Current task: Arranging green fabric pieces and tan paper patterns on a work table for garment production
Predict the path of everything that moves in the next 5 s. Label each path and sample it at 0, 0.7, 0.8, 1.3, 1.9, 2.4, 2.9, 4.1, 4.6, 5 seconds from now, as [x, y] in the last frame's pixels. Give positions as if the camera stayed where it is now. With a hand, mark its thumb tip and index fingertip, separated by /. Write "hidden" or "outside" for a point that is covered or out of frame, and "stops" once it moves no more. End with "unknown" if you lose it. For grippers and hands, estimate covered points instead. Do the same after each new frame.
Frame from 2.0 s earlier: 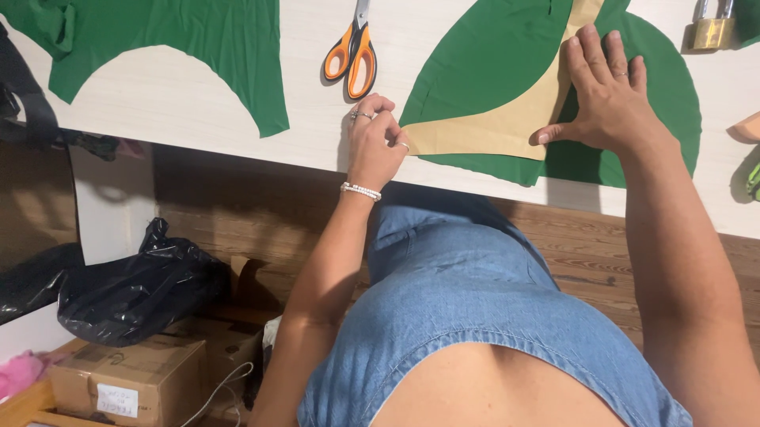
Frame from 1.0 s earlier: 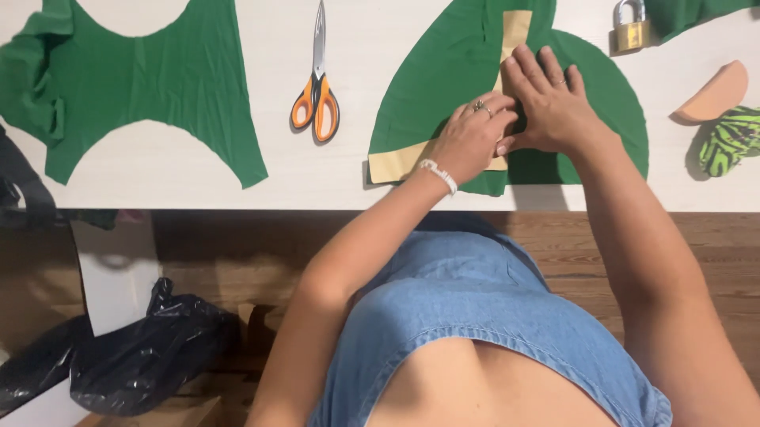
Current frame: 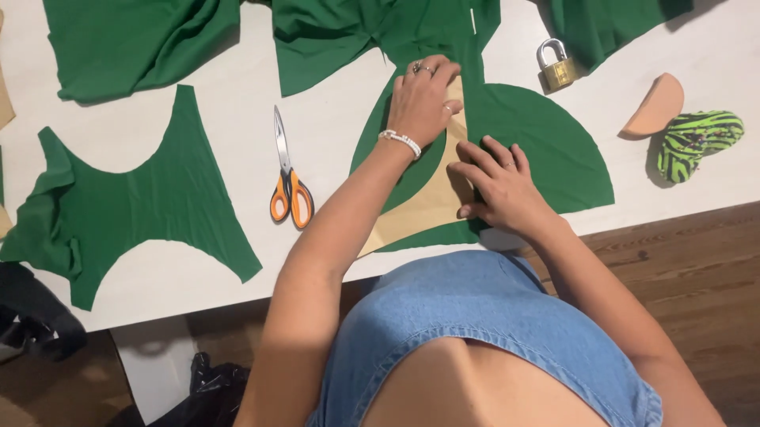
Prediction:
tan curved paper pattern: [439, 199] [440, 193] [440, 192] [441, 185] [439, 180] [439, 180] [440, 177] stops
left hand: [455, 107]/[456, 77] [443, 82]/[461, 61] [443, 77]/[461, 59] [450, 69]/[459, 48] [444, 60]/[454, 45] [437, 57]/[456, 40] [416, 53]/[454, 37] [352, 227]/[343, 211] stops
right hand: [461, 212]/[455, 168] [459, 208]/[454, 161] [456, 201]/[454, 161] [459, 189]/[460, 157] [467, 173]/[454, 152] [465, 188]/[452, 130] [457, 181]/[458, 131] [463, 168]/[458, 125] [461, 182]/[453, 121] [457, 178]/[454, 119]

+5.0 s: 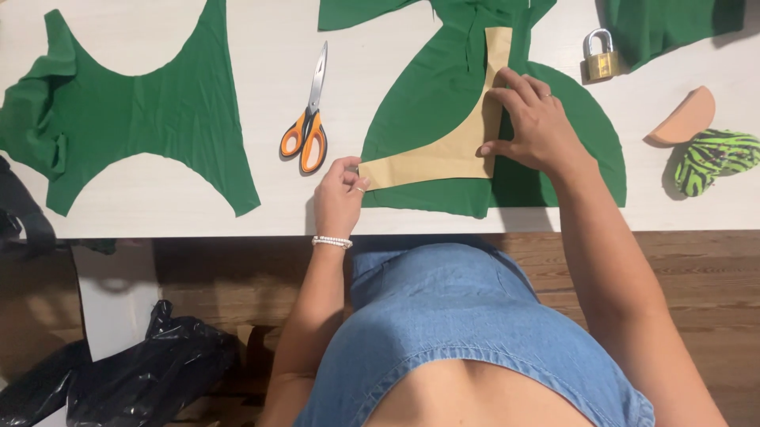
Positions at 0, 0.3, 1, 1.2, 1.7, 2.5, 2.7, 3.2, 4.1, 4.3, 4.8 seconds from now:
left hand: [365, 182]/[361, 165] [365, 182]/[362, 165] [366, 184]/[364, 165] [366, 183]/[364, 164] [364, 185]/[351, 159] [386, 183]/[364, 154] [393, 171]/[372, 148] [389, 151]/[384, 155] [387, 186]/[373, 151] [388, 187]/[368, 148] [381, 188]/[383, 175]
right hand: [482, 156]/[493, 95] [484, 153]/[496, 87] [492, 153]/[494, 55] [493, 153]/[494, 53] [494, 151]/[486, 55] [494, 151]/[485, 54] [495, 152]/[486, 55] [495, 151]/[488, 56] [493, 151]/[487, 55] [494, 151]/[487, 54] [495, 145]/[492, 54]

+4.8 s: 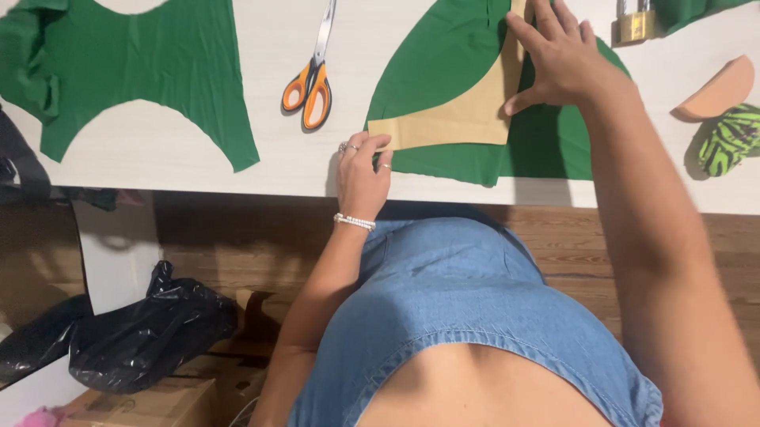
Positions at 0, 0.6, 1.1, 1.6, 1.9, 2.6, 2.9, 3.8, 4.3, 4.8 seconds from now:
tan curved paper pattern: [484, 111] [485, 112] [316, 66] [300, 69] [301, 60] stops
small green fabric piece: [439, 65] [439, 65] [446, 96] [638, 138] [464, 204] outside outside outside stops
large green fabric sheet: [552, 136] [552, 136] [552, 136] [552, 136] [552, 136] [552, 136] [552, 136] [528, 48] outside [477, 43]
left hand: [384, 153]/[387, 139] [394, 142]/[393, 131] [244, 129]/[234, 112] [259, 151]/[238, 128] [459, 208]/[467, 163] outside outside outside outside outside
right hand: [507, 113]/[513, 11] [492, 156]/[515, 166] [487, 151]/[505, 157] [716, 166]/[697, 139] [482, 195]/[485, 202] [348, 237]/[284, 166] [394, 211]/[350, 151] [625, 177]/[631, 188] [582, 161]/[588, 146] [401, 151]/[395, 129]

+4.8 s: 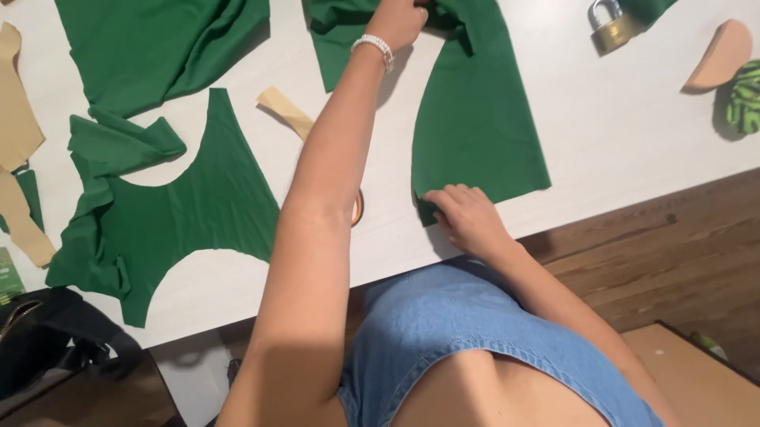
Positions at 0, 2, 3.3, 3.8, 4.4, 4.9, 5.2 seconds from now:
small green fabric piece: [123, 142] [114, 154] [542, 129] [508, 172] [501, 172] [512, 172] [509, 173]
large green fabric sheet: [475, 101] hidden [547, 41] stops
left hand: [422, 15]/[433, 5] [152, 160]/[152, 149] [502, 157]/[489, 120] [495, 218]/[480, 178] [489, 213]/[478, 179] [461, 200]/[461, 183] [420, 239]/[422, 213]

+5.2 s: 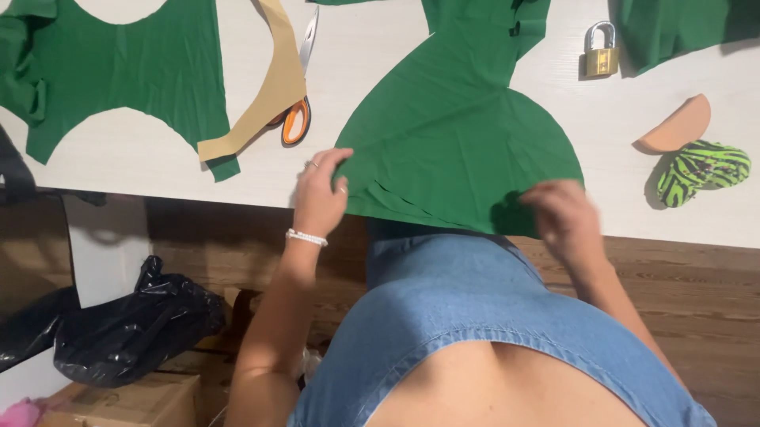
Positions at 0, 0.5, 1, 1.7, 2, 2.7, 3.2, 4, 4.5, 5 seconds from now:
small green fabric piece: [457, 160] [452, 153] [524, 150] [644, 145] stops
large green fabric sheet: [475, 36] [475, 36] [475, 36] [457, 135] [470, 124] [489, 105] [494, 127] [496, 128] [493, 123] [488, 130]
left hand: [341, 179]/[352, 153] [353, 174]/[354, 172] [328, 73]/[334, 57] [341, 183]/[335, 178] [343, 120]/[357, 110] outside/[489, 6] [495, 36]/[494, 33] [483, 42]/[515, 18] [462, 54]/[503, 11] [436, 64]/[461, 57]
right hand: [535, 201]/[524, 197] [509, 201]/[512, 199] unknown

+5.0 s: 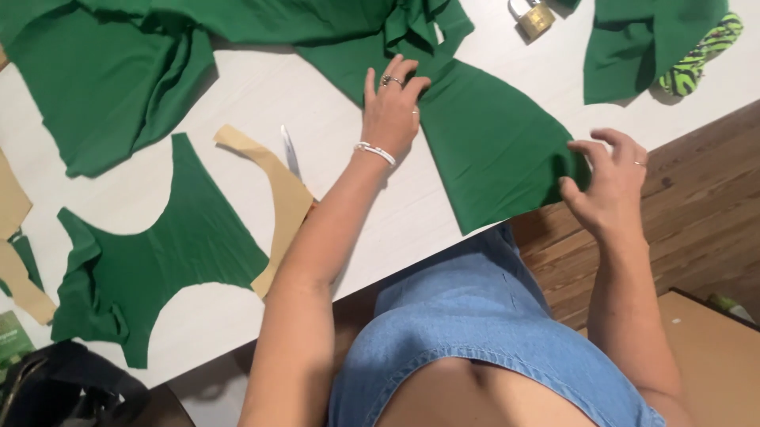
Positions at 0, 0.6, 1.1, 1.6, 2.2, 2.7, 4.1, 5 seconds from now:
tan curved paper pattern: [290, 199] [263, 219] [265, 205] [434, 195] [472, 180] [476, 178] [508, 190] [478, 116]
large green fabric sheet: [481, 125] [481, 106] [486, 109] [486, 109] [486, 109] [486, 109] [486, 109] outside
left hand: [406, 105]/[423, 87] [301, 239]/[280, 209] [297, 222]/[286, 198] [423, 175]/[426, 147] [441, 157]/[440, 141] [435, 157]/[426, 130] [422, 114]/[431, 97] outside
right hand: [563, 182]/[567, 147] [434, 195]/[439, 153] [378, 230]/[357, 217] [482, 187]/[470, 179] [576, 178]/[582, 142] [568, 179]/[598, 135] [419, 216]/[431, 154] [394, 181]/[404, 116]

